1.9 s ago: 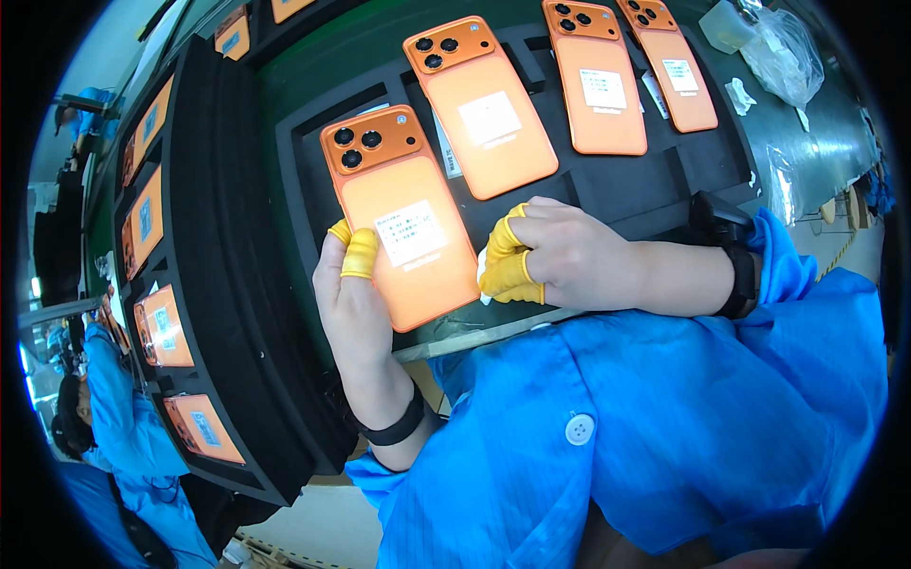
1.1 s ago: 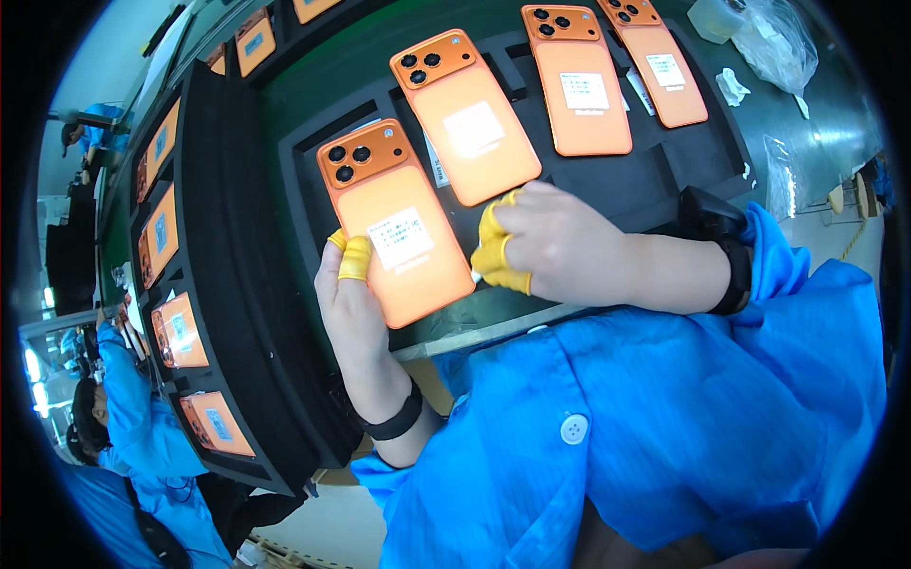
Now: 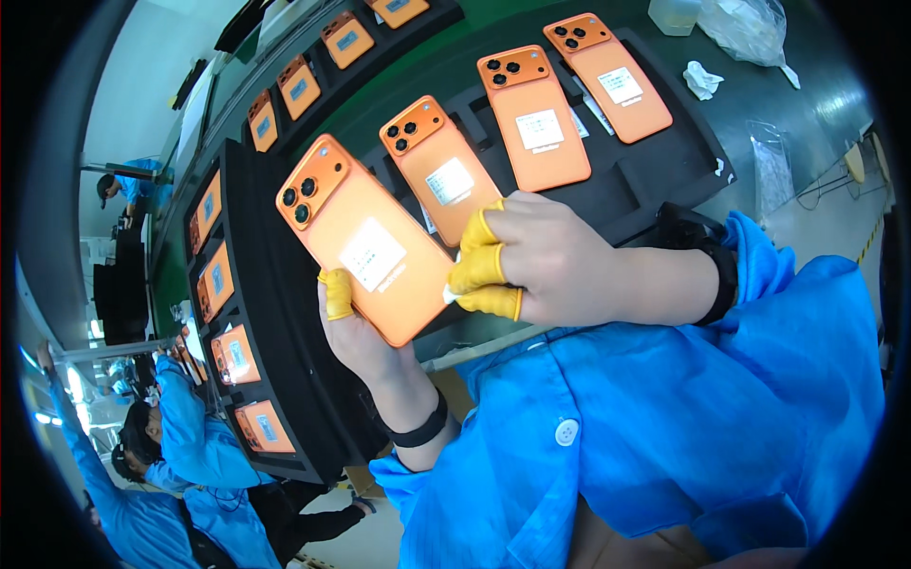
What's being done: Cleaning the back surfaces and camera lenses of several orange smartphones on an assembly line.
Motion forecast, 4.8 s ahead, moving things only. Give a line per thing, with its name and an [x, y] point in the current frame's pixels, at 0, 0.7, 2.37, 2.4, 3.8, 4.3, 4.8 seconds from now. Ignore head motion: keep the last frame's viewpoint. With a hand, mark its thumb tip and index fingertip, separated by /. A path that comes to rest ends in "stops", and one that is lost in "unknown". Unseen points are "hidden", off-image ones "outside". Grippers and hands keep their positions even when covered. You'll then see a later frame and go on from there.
orange smartphone: [364, 242] [342, 220] [352, 207] stops
white cleaning wipe: [450, 293] [566, 243] [584, 270] [584, 269] [693, 76] [669, 65] [651, 80]
left hand: [330, 273]/[341, 240] [311, 236]/[321, 220] [509, 249]/[445, 243] [509, 247]/[444, 241] [520, 213]/[494, 176] [557, 212]/[509, 194] [558, 209]/[511, 197]
right hand: [473, 305]/[473, 282] [582, 264]/[577, 249] [596, 294]/[581, 287] [597, 295]/[583, 287] [706, 88]/[711, 78] [676, 72]/[677, 61] [662, 93]/[657, 83]

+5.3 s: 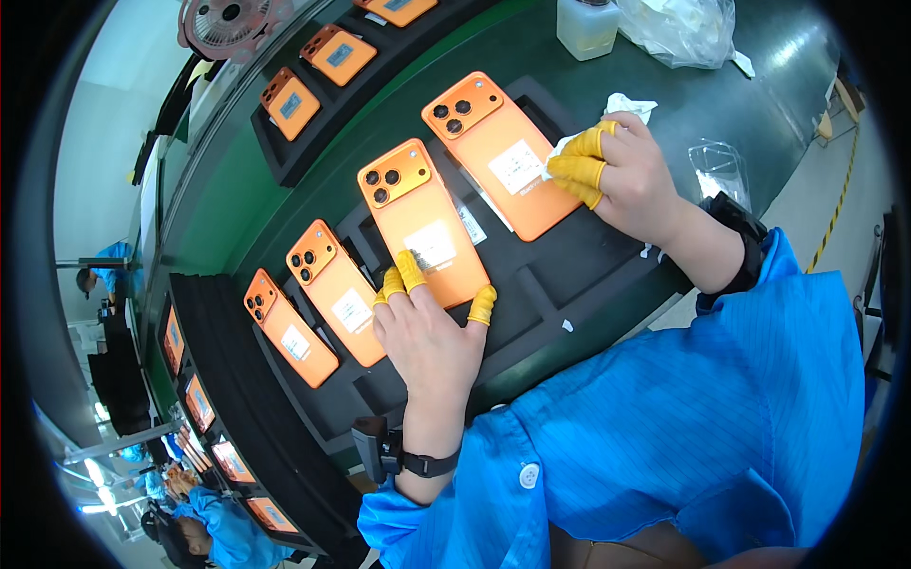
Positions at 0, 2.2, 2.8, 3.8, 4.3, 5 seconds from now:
white cleaning wipe: [559, 154] [529, 190] [580, 115] [562, 132] [559, 132] [566, 126]
left hand: [479, 297]/[419, 296] [326, 425]/[301, 408] stops
right hand: [572, 177]/[561, 167] [547, 192]/[537, 179] [581, 132]/[572, 116] [569, 146]/[566, 129] [564, 145]/[561, 129] [571, 139]/[568, 122]

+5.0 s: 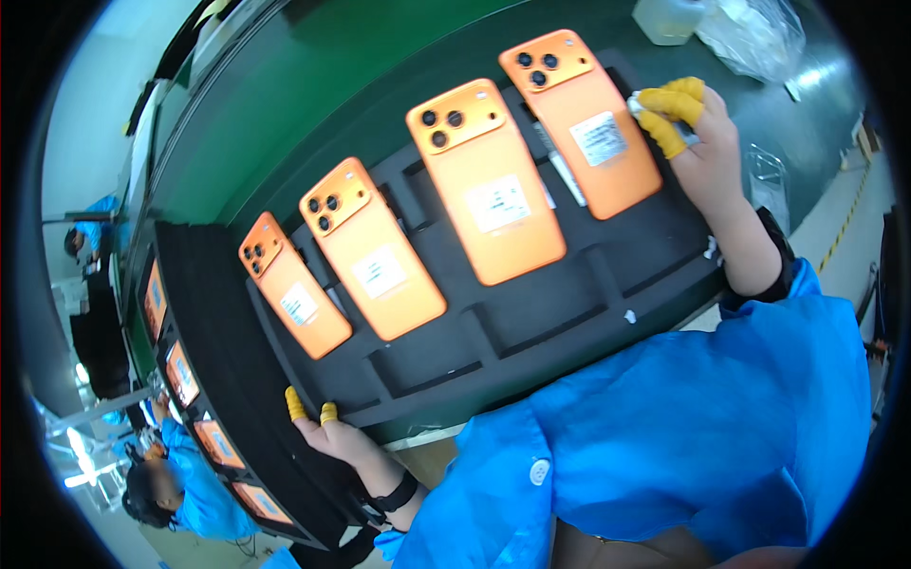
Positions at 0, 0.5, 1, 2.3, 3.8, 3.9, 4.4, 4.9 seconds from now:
white cleaning wipe: [636, 104] [657, 104] [676, 106] [688, 100] [688, 100] [688, 100] [665, 96] [626, 139]
left hand: [329, 411]/[293, 387] [321, 410]/[291, 388] [321, 409]/[290, 385] [553, 309]/[453, 223] [518, 304]/[457, 230] [508, 293]/[448, 228] [479, 263]/[435, 216] [611, 252]/[538, 157]
right hand: [643, 118]/[645, 100] [603, 233]/[593, 231] [692, 126]/[684, 113] [624, 229]/[618, 102] [630, 212]/[621, 103] [653, 185]/[654, 90] [684, 86]/[685, 70] [656, 94]/[641, 100]

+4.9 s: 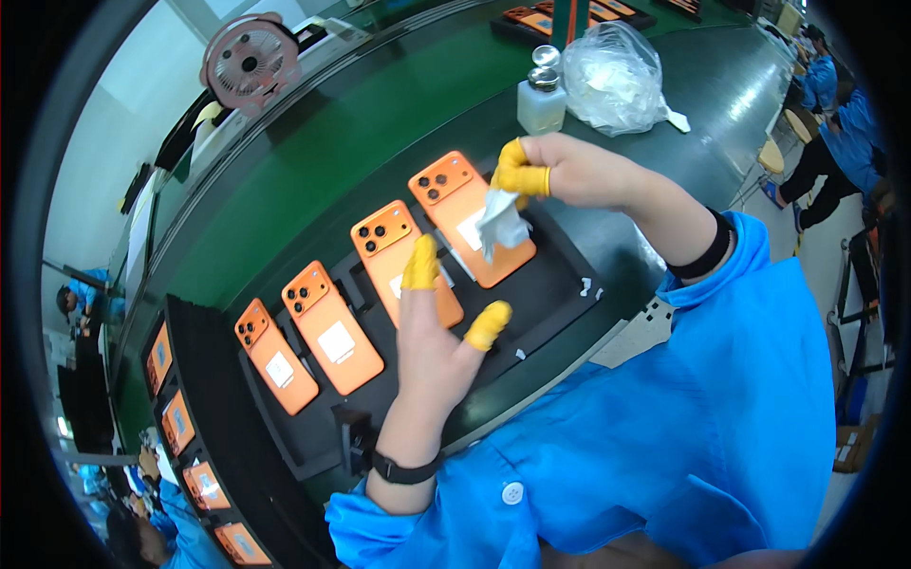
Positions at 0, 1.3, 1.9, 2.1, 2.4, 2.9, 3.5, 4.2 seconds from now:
white cleaning wipe: [500, 222] [466, 336] [473, 334] [495, 333] [592, 78] [560, 70] [567, 75] [379, 259]
left hand: [493, 304]/[430, 246] [429, 333]/[425, 306] [463, 344]/[453, 329] [461, 346]/[447, 319] [448, 348]/[415, 313] [447, 357]/[407, 323] [453, 360]/[409, 323] [459, 372]/[423, 327]
right hand: [504, 184]/[502, 190] [446, 319]/[435, 298] [466, 322]/[447, 298] [481, 307]/[460, 290] [583, 89]/[570, 69] [579, 73]/[568, 60] [595, 66]/[599, 57] [400, 261]/[399, 251]

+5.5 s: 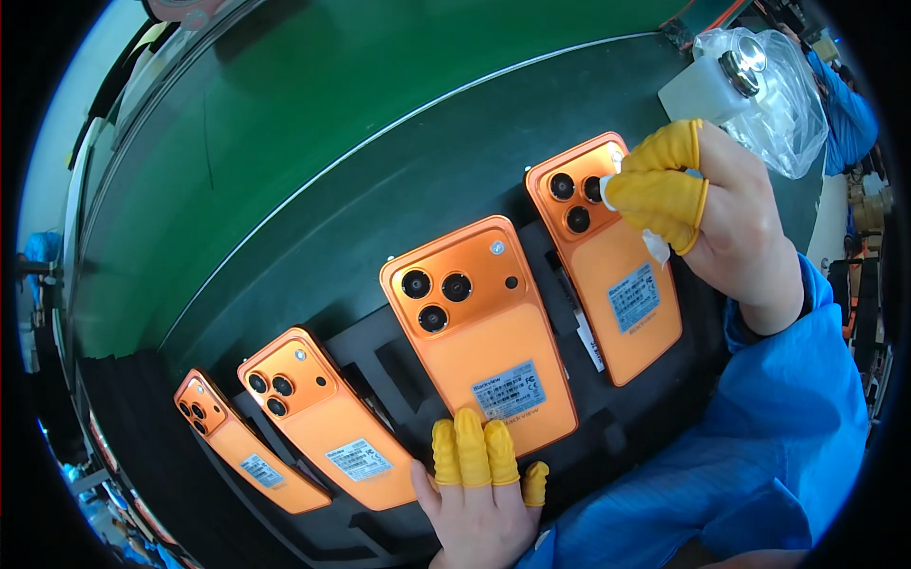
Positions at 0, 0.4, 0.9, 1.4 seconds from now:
white cleaning wipe: [626, 206] [671, 176] hidden hidden
left hand: [534, 469]/[491, 423] [534, 468]/[484, 424] [528, 470]/[477, 426] [523, 473]/[460, 439]
right hand: [645, 212]/[634, 188] [685, 177]/[673, 149] [655, 211]/[640, 186] [687, 168]/[682, 157]

